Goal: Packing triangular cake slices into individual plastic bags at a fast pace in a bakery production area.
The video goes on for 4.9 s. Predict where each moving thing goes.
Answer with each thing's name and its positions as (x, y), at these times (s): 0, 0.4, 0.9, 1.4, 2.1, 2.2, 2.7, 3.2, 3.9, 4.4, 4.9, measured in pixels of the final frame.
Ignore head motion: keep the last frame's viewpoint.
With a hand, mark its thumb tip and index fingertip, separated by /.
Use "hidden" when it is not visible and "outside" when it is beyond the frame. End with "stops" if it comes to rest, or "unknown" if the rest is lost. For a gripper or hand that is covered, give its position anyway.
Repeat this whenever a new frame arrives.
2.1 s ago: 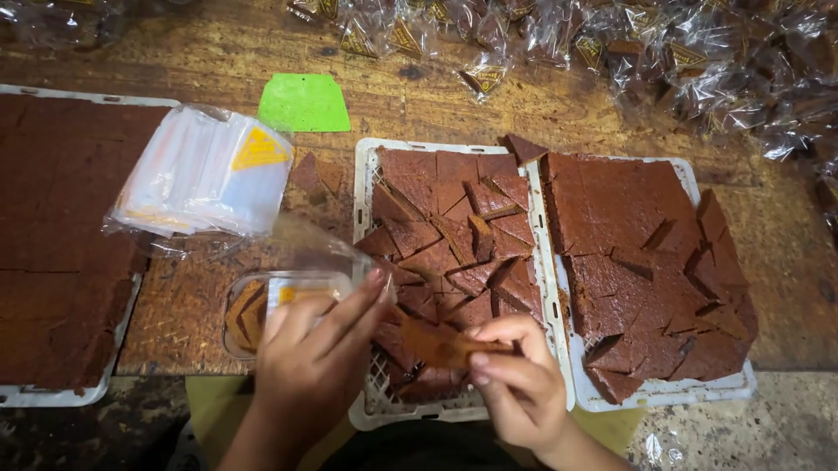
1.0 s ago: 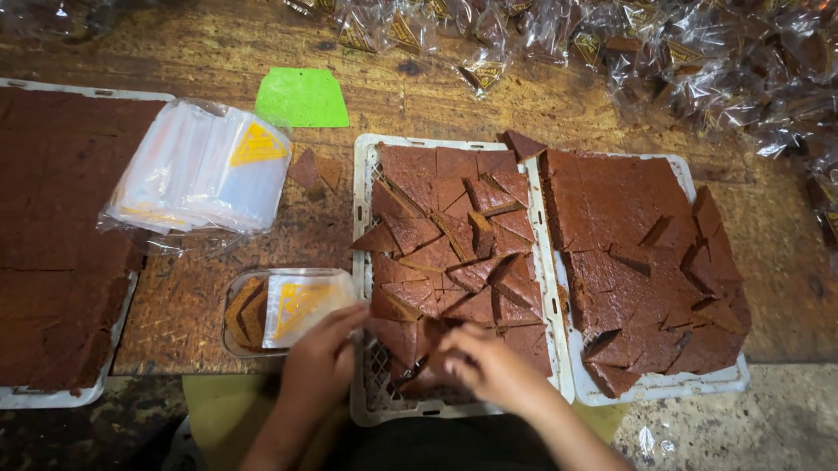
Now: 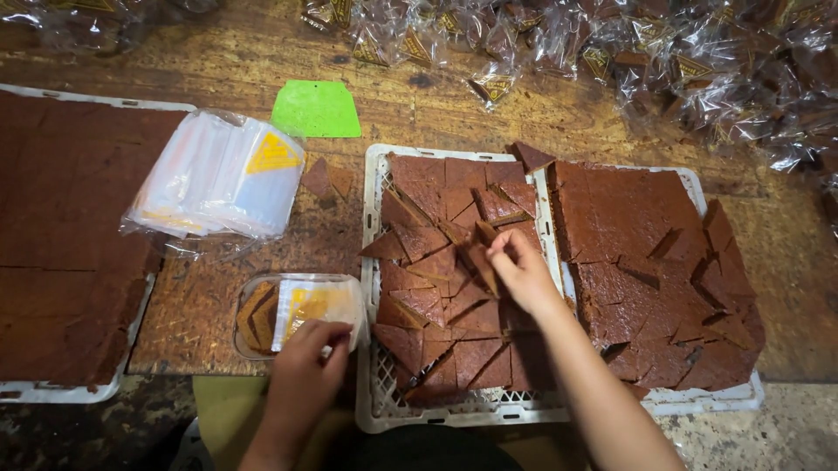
triangular brown cake slice: (481, 266) (413, 332) hidden hidden hidden hidden hidden hidden hidden hidden hidden
triangular brown cake slice: hidden hidden hidden (487, 278) (477, 281) (486, 291) (413, 308) hidden hidden hidden hidden
clear plastic bag with yellow label: hidden hidden hidden (317, 312) (321, 313) (323, 315) (415, 307) hidden hidden hidden hidden
left hand: (345, 345)/(352, 331) (384, 352)/(407, 302) (340, 343)/(350, 335) (389, 347)/(401, 314) (337, 344)/(336, 338) (329, 347)/(341, 334) (429, 367)/(456, 346) (348, 338)/(347, 339) (441, 372)/(455, 342) (348, 334)/(348, 332) (392, 350)/(405, 303)
right hand: (495, 254)/(497, 261) (434, 361)/(422, 341) (500, 310)/(468, 292) (452, 348)/(441, 331) (513, 317)/(458, 276) (508, 290)/(488, 288) (456, 334)/(450, 318) (464, 349)/(468, 316) (450, 361)/(418, 321) (492, 352)/(470, 332) (414, 358)/(397, 328)

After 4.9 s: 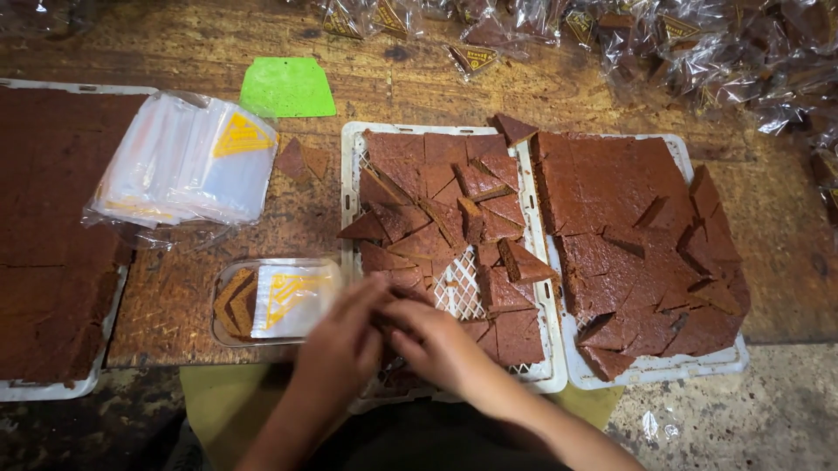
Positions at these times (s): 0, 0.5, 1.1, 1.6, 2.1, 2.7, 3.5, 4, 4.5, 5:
triangular brown cake slice: (379, 321) (373, 317) (370, 308) (396, 243) hidden hidden hidden hidden hidden hidden
clear plastic bag with yellow label: (293, 298) (296, 293) (341, 301) (396, 254) hidden hidden hidden hidden hidden hidden
triangular brown cake slice: (377, 292) (377, 292) (377, 292) (377, 292) (379, 282) (363, 280) (386, 320) hidden hidden hidden
left hand: (371, 329)/(382, 281) (336, 340)/(324, 332) (349, 330)/(361, 280) (333, 320)/(330, 300) (328, 326)/(329, 323) (334, 321)/(336, 317) (365, 332)/(376, 280) (333, 337)/(330, 331) (339, 328)/(360, 293) (370, 355)/(390, 334)
right hand: (393, 337)/(374, 308) (357, 353)/(368, 326) (408, 345)/(381, 317) (439, 273)/(409, 233) (395, 265)/(382, 252) (384, 277)/(347, 267) (383, 343)/(360, 303) (402, 279)/(406, 265) (420, 311)/(402, 277) (425, 318)/(391, 310)

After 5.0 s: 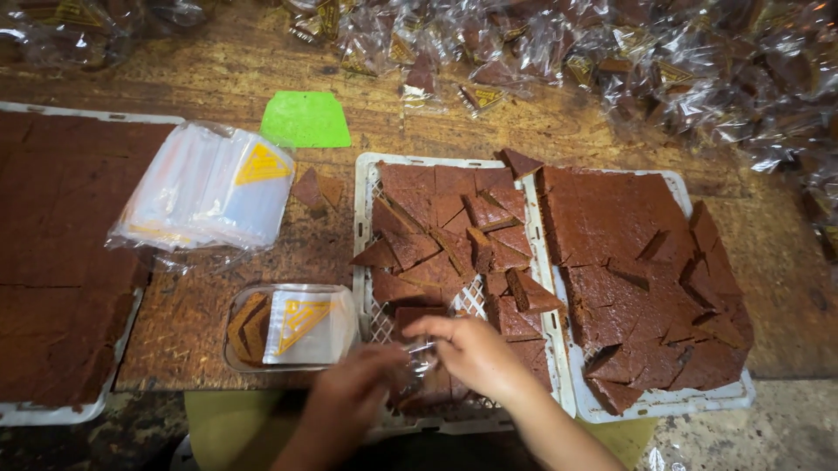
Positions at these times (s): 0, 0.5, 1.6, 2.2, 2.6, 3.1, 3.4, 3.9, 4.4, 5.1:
triangular brown cake slice: hidden hidden hidden (419, 344) (428, 315) (404, 319) hidden hidden hidden hidden
clear plastic bag with yellow label: hidden hidden hidden (307, 322) (311, 324) (407, 326) hidden hidden hidden hidden
triangular brown cake slice: hidden hidden hidden hidden (439, 360) (439, 360) (439, 360) (440, 342) (439, 336) hidden
left hand: (383, 382)/(404, 361) (336, 349)/(341, 330) (336, 352)/(332, 354) (321, 353)/(337, 335) (321, 357)/(338, 327) (413, 404)/(438, 374) (333, 352)/(335, 347) (339, 345)/(339, 331) (324, 357)/(348, 322) (328, 356)/(340, 335)
right hand: (439, 346)/(405, 337) (374, 281)/(372, 274) (415, 326)/(401, 296) (450, 327)/(440, 314) (443, 331)/(438, 333) (436, 361)/(430, 315) (480, 302)/(449, 277) (446, 334)/(445, 338) (446, 342)/(430, 328) (467, 306)/(468, 284)

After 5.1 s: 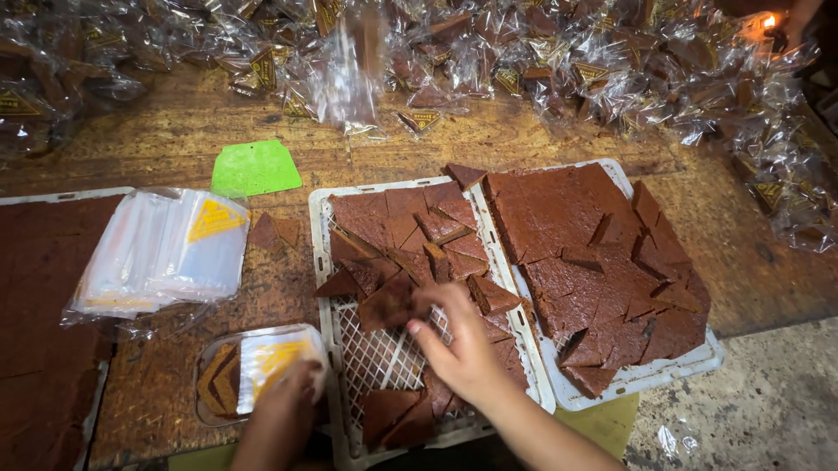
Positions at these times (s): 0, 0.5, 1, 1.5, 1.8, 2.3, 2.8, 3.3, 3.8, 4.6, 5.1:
triangular brown cake slice: (385, 409) (380, 417) (348, 383) (382, 231) hidden hidden hidden hidden hidden hidden hidden
clear plastic bag with yellow label: (279, 366) (281, 364) (324, 372) (386, 240) hidden hidden hidden hidden hidden hidden hidden
triangular brown cake slice: (412, 425) (412, 425) (412, 425) (412, 425) (394, 432) (350, 379) (411, 238) hidden hidden hidden hidden
clear plastic bag with yellow label: hidden hidden (278, 369) (274, 371) (282, 364) (322, 372) (412, 238) hidden hidden hidden hidden
triangular brown cake slice: hidden (444, 380) (444, 380) (444, 380) (444, 380) (444, 380) (444, 380) (443, 393) (354, 368) hidden hidden
triangular brown cake slice: hidden hidden hidden hidden (471, 385) (471, 385) (471, 385) (471, 385) (471, 385) (459, 395) (423, 353)
left hand: (309, 394)/(317, 371) (321, 385)/(306, 391) (333, 398)/(346, 346) (333, 370)/(322, 352) (308, 378)/(312, 375) (332, 401)/(347, 354) (324, 380)/(334, 363) (299, 382)/(302, 377) (344, 394)/(358, 342) (319, 381)/(300, 388) (318, 379)/(323, 366)
right hand: (414, 320)/(414, 299) (397, 423)/(378, 407) (396, 403)/(364, 383) (430, 333)/(420, 291) (416, 465)/(369, 448) (411, 396)/(366, 377) (445, 329)/(437, 286) (470, 407)/(444, 385) (403, 398)/(368, 368) (484, 406)/(430, 394) (436, 360)/(424, 350)

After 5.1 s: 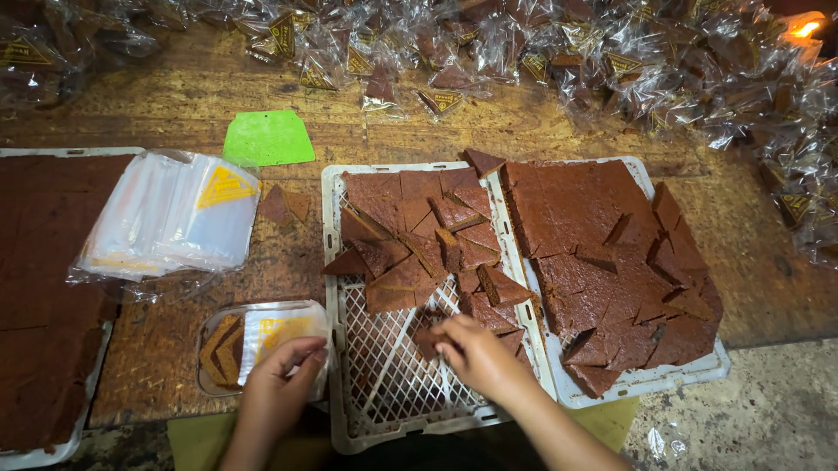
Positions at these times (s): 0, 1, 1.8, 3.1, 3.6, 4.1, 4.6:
triangular brown cake slice: (504, 287) (501, 289) (413, 342) hidden hidden hidden hidden
triangular brown cake slice: hidden hidden (491, 312) (485, 311) (425, 346) (406, 342) (415, 302)
clear plastic bag with yellow label: hidden hidden (284, 345) (281, 341) (281, 339) (358, 332) (409, 317)
left hand: (321, 357)/(327, 345) (312, 382)/(303, 379) (390, 381)/(411, 336) (310, 364)/(320, 352) (322, 363)/(329, 355) (365, 382)/(376, 327) (327, 356)/(337, 350)
right hand: (442, 349)/(431, 338) (496, 311)/(486, 267) (406, 365)/(411, 364) (482, 333)/(493, 299) (422, 364)/(409, 346) (419, 362)/(435, 347) (452, 323)/(421, 301)

